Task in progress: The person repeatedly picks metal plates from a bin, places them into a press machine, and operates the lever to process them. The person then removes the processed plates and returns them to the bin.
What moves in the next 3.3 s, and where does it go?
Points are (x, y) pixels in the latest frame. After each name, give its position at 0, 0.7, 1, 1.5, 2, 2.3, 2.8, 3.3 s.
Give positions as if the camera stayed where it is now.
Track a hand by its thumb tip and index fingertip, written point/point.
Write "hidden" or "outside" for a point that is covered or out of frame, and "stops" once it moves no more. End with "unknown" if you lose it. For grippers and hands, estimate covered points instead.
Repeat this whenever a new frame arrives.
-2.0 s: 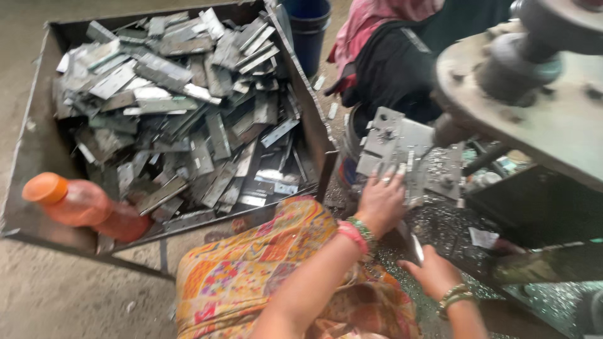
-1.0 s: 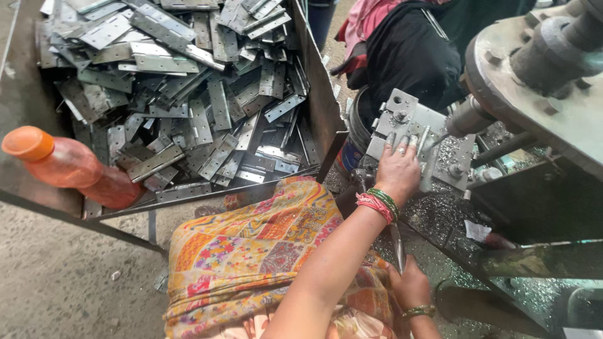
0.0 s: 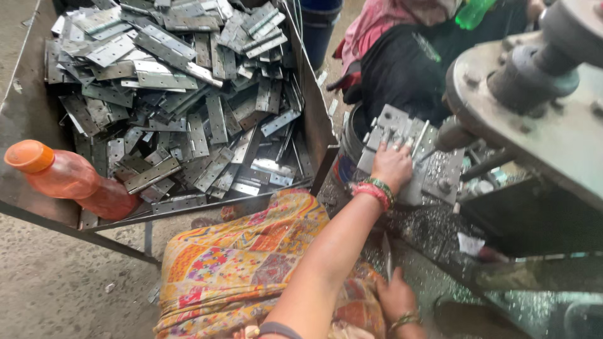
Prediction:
metal machine lever: (387, 256) (401, 245) (400, 243) (402, 248) (399, 245) (390, 248) stops
steel hinge plate: (415, 141) (424, 182) (383, 163) (408, 172) (409, 163) (409, 161) (410, 161) (415, 153)
left hand: (407, 162)/(404, 162) (415, 195)/(414, 191) (401, 181)/(403, 168) (409, 193)/(401, 176) (407, 183)/(402, 171) (404, 188)/(401, 180) (402, 188)/(402, 177) (405, 183)/(405, 172)
right hand: (375, 278)/(394, 277) (409, 246)/(426, 240) (411, 246)/(426, 240) (398, 260)/(414, 251) (382, 275)/(404, 270) (384, 275)/(404, 271) (382, 274)/(401, 268) (379, 274)/(400, 271)

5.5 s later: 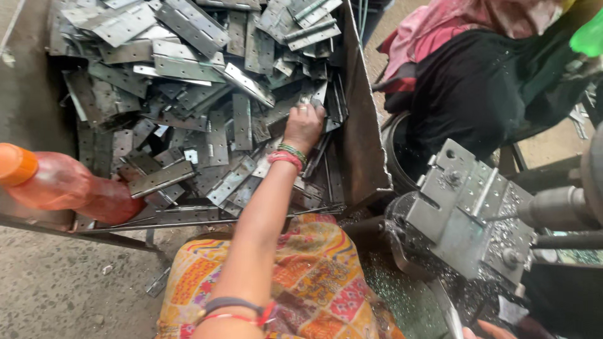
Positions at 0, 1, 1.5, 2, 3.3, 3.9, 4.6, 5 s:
metal machine lever: hidden (456, 310) (458, 305) (429, 300) (428, 299) (435, 295) (448, 310) (449, 316)
steel hinge plate: (313, 97) (469, 249) (487, 238) (483, 243) (496, 212) (493, 208) (484, 250) (529, 265)
left hand: (316, 113)/(314, 108) (462, 267)/(452, 241) (473, 256)/(468, 236) (474, 251)/(463, 234) (470, 242)/(469, 228) (467, 229)/(463, 221) (461, 273)/(463, 258) (516, 273)/(516, 268)

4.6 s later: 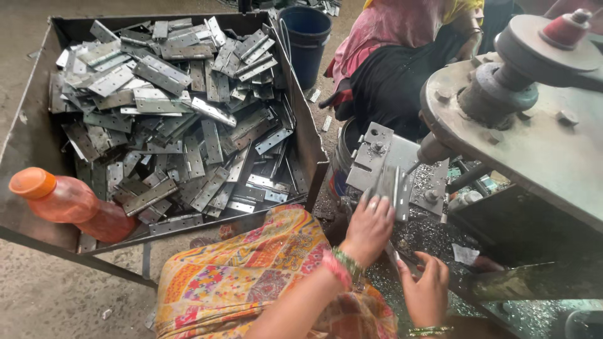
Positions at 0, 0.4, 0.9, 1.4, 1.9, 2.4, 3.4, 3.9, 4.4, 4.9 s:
metal machine lever: (394, 256) (395, 260) (394, 257) (389, 264) (389, 262) (391, 251) (405, 263) (407, 264) (399, 260) (398, 256)
steel hinge plate: (393, 188) (412, 183) (396, 192) (398, 186) (398, 175) (402, 157) hidden hidden hidden hidden
steel hinge plate: (238, 165) (238, 165) (238, 165) (238, 165) (238, 165) (238, 165) (238, 165) (233, 162) (371, 153) (398, 179)
left hand: (389, 216)/(389, 204) (415, 197)/(414, 193) (401, 212)/(392, 187) (394, 204)/(391, 195) (392, 200)/(390, 189) (399, 188)/(391, 182) (305, 169)/(294, 158) (229, 172)/(226, 160) (351, 176)/(358, 163) (378, 198)/(382, 188)
right hand: (403, 263)/(423, 253) (402, 267)/(423, 256) (400, 267)/(414, 256) (380, 283)/(400, 275) (378, 288)/(399, 283) (377, 279)/(399, 277) (393, 277)/(409, 273) (392, 280)/(407, 276) (390, 279)/(413, 281) (388, 274)/(410, 279)

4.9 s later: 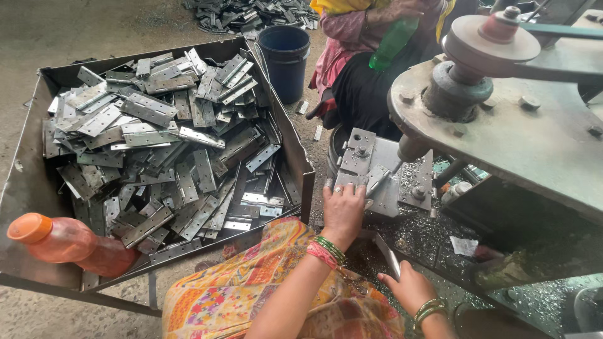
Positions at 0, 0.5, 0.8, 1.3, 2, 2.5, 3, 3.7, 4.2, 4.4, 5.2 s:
metal machine lever: (388, 256) (388, 259) (386, 255) (381, 276) (389, 259) (389, 256) (387, 254) (383, 251) (382, 269) (383, 267) (383, 279)
steel hinge plate: (374, 181) (377, 189) (379, 192) (380, 188) (385, 173) (385, 161) (382, 170) (366, 179) (382, 185) (383, 181) (385, 160)
left hand: (357, 202)/(360, 192) (386, 220)/(386, 212) (372, 217)/(370, 197) (377, 212)/(372, 202) (377, 197)/(377, 189) (375, 185)/(376, 180) (376, 208)/(376, 199) (377, 199)/(381, 181) (380, 214)/(374, 197) (376, 212)/(374, 200) (383, 183)/(381, 177)
right hand: (381, 275)/(403, 277) (379, 275)/(401, 275) (376, 279)/(401, 277) (378, 296)/(395, 285) (383, 286)/(402, 282) (383, 288)/(401, 283) (392, 270)/(408, 263) (394, 264)/(414, 252) (379, 288)/(395, 277) (377, 292)/(397, 279) (379, 290)/(394, 285)

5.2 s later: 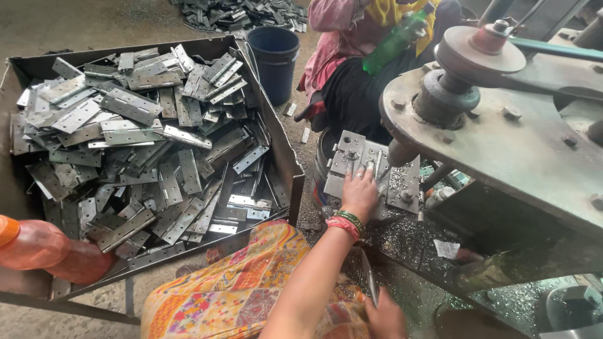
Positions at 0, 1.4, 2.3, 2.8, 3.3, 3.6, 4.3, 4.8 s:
metal machine lever: (370, 280) (387, 265) (378, 259) (367, 277) (369, 272) (379, 252) (372, 262) (371, 271)
steel hinge plate: hidden (201, 194) (367, 190) (370, 183) (374, 171) (377, 165) (374, 150) (378, 160)
left hand: (374, 185)/(372, 179) (226, 183)/(205, 173) (371, 219)/(372, 199) (357, 200)/(357, 186) (367, 195)/(364, 183) (376, 193)/(372, 189) (368, 174)/(368, 174) (368, 179)/(367, 181)
right hand: (366, 291)/(381, 285) (375, 279)/(393, 271) (368, 278)/(391, 276) (361, 292)/(379, 286) (368, 287)/(384, 283) (372, 287)/(389, 281) (366, 288)/(382, 282) (363, 296)/(380, 291)

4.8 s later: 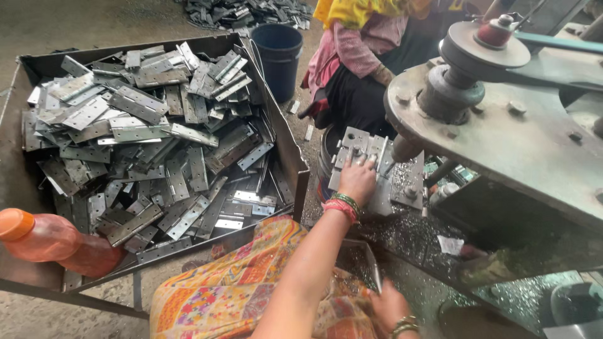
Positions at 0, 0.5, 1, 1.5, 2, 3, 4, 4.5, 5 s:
metal machine lever: (375, 269) (383, 260) (385, 252) (371, 275) (376, 273) (374, 266) (376, 262) (381, 256) (392, 261)
steel hinge plate: (380, 158) (381, 211) (374, 182) (374, 187) (378, 180) (380, 168) (372, 161) stops
left hand: (370, 177)/(370, 179) (374, 226)/(375, 217) (365, 194)/(360, 181) (374, 205)/(368, 190) (373, 200)/(369, 192) (375, 198)/(374, 188) (370, 189)/(368, 187) (372, 188)/(369, 187) (356, 195)/(356, 185)
right hand: (367, 294)/(384, 289) (394, 257)/(412, 247) (395, 249)/(414, 240) (366, 295)/(382, 288) (369, 284)/(386, 278) (368, 286)/(384, 282) (370, 288)/(388, 286) (373, 286)/(390, 282) (385, 274)/(401, 268)

